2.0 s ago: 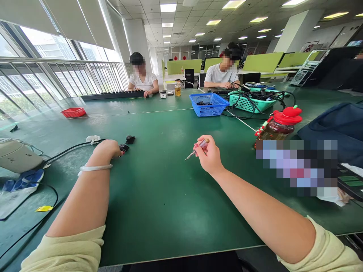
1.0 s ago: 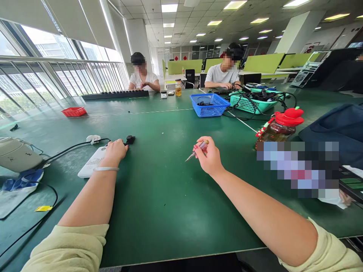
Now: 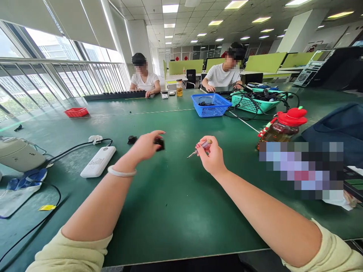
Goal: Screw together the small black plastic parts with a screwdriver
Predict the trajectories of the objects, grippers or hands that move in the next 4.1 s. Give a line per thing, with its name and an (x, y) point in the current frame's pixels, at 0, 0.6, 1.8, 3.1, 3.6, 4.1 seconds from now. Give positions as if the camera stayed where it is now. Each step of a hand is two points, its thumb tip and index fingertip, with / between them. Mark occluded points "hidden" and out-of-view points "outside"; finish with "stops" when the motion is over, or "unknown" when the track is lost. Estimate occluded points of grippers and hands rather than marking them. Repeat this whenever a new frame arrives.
small clear-handled screwdriver: (200, 148) (195, 152) (196, 155) (196, 164) (196, 158) (200, 150)
black plastic housing shell: (159, 144) (181, 159) stops
left hand: (157, 147)/(162, 135) (182, 164)/(189, 151) (183, 163)/(188, 150) (183, 164)/(188, 150) (183, 164)/(187, 150) (183, 165)/(183, 141)
right hand: (197, 145)/(201, 143) (193, 152)/(195, 152) (193, 150)/(197, 155) (195, 162)/(195, 170) (193, 152)/(193, 162) (206, 137)/(204, 148)

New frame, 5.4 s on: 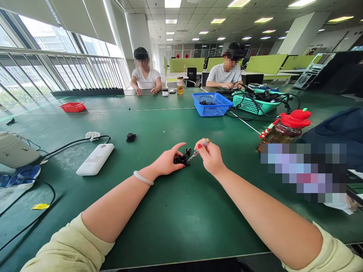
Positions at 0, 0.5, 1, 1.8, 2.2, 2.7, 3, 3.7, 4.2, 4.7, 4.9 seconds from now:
small clear-handled screwdriver: (198, 150) (196, 150) (207, 140) (202, 147) (203, 148) stops
black plastic housing shell: (180, 160) (179, 159) (179, 158) (180, 157) (181, 156) (157, 157) (145, 158) (114, 160) stops
black plastic inner component: (188, 152) (188, 152) (188, 152) (188, 152) (188, 152) (188, 152) (188, 152) (188, 152) (118, 150) stops
left hand: (183, 166)/(186, 143) (183, 164)/(186, 142) (174, 151)/(180, 143) (187, 160)/(191, 154) (181, 158)/(186, 154) (127, 145)/(127, 142) (123, 144)/(124, 140) (120, 138)/(121, 133) (113, 143)/(118, 136) (111, 146)/(120, 144) (112, 147)/(120, 145)
right hand: (199, 142)/(197, 151) (191, 148)/(194, 152) (205, 138)/(205, 142) (201, 142)/(201, 148) (201, 142)/(202, 148) stops

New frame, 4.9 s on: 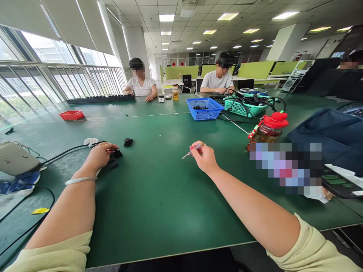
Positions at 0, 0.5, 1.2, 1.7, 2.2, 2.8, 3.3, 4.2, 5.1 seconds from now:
small clear-handled screwdriver: (192, 151) (192, 151) (193, 151) (192, 151) (192, 151) (192, 152) (192, 151) (197, 148) (185, 168)
black plastic housing shell: (112, 165) (112, 165) (112, 165) (112, 165) (115, 158) (119, 151) (119, 152) (177, 158) (175, 159)
right hand: (190, 146)/(192, 152) (190, 147)/(192, 152) (191, 146)/(192, 152) (190, 147)/(192, 152) (190, 147)/(192, 152) (190, 147)/(192, 152) (190, 147)/(191, 153) (193, 143)/(197, 150) (180, 165)/(182, 169)

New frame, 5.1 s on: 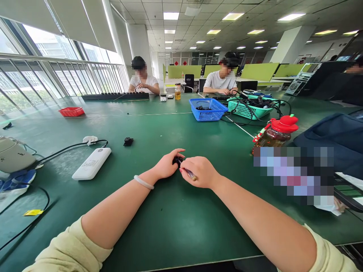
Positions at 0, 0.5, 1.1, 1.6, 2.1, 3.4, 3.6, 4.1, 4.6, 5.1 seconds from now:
small clear-handled screwdriver: (188, 172) (188, 173) (190, 169) (182, 175) (191, 164) (191, 163) (189, 166) (183, 172) stops
right hand: (183, 169)/(185, 173) (183, 171)/(186, 175) (184, 168)/(186, 173) (177, 173)/(181, 177) (186, 160)/(189, 169) (185, 163)/(186, 167) (184, 167)/(185, 170) (178, 171)/(183, 173) stops

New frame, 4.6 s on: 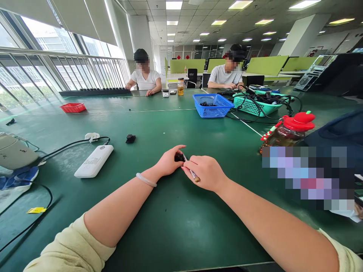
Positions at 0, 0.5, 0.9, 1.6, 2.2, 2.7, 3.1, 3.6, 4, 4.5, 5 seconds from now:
small clear-handled screwdriver: (191, 170) (190, 170) (185, 170) (190, 164) (195, 159) (200, 150) (192, 151) (210, 141) (221, 139) (205, 151) (204, 152)
black plastic housing shell: (179, 157) (179, 157) (179, 157) (180, 157) (181, 158) (181, 159) (182, 160) (182, 158) (182, 160) (183, 160) (183, 163)
black plastic inner component: hidden hidden hidden hidden hidden hidden hidden (211, 157) (211, 157) (199, 161) (189, 164)
left hand: (182, 163)/(186, 148) (182, 164)/(187, 148) (182, 163)/(186, 148) (185, 164)/(187, 149) (184, 164)/(187, 155) (183, 166)/(188, 151) (184, 165)/(188, 151) (180, 155)/(186, 148) (178, 153)/(181, 157) (190, 166)/(191, 154) (192, 168)/(186, 163)
right hand: (185, 167)/(189, 171) (184, 167)/(188, 171) (184, 170)/(182, 169) (189, 161)/(185, 166) (192, 158)/(193, 158) (198, 151)/(203, 142) (195, 152)/(191, 147) (214, 140)/(216, 132) (219, 140)/(216, 131) (206, 148)/(204, 139) (205, 148)/(205, 141)

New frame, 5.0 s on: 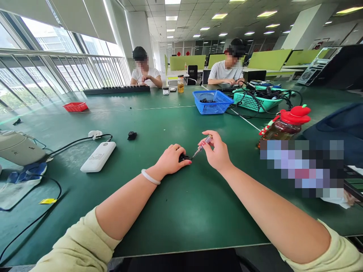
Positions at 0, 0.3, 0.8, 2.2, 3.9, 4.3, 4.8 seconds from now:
black plastic housing shell: (183, 158) (160, 153) (125, 145) (116, 153) (116, 139) (111, 132) (117, 138)
black plastic inner component: (188, 158) hidden hidden (121, 148) stops
left hand: (191, 162)/(185, 158) (167, 154)/(160, 152) (134, 143)/(123, 144) (117, 144)/(117, 141) (123, 143)/(117, 145) (120, 133)/(112, 139) (114, 138)/(118, 135)

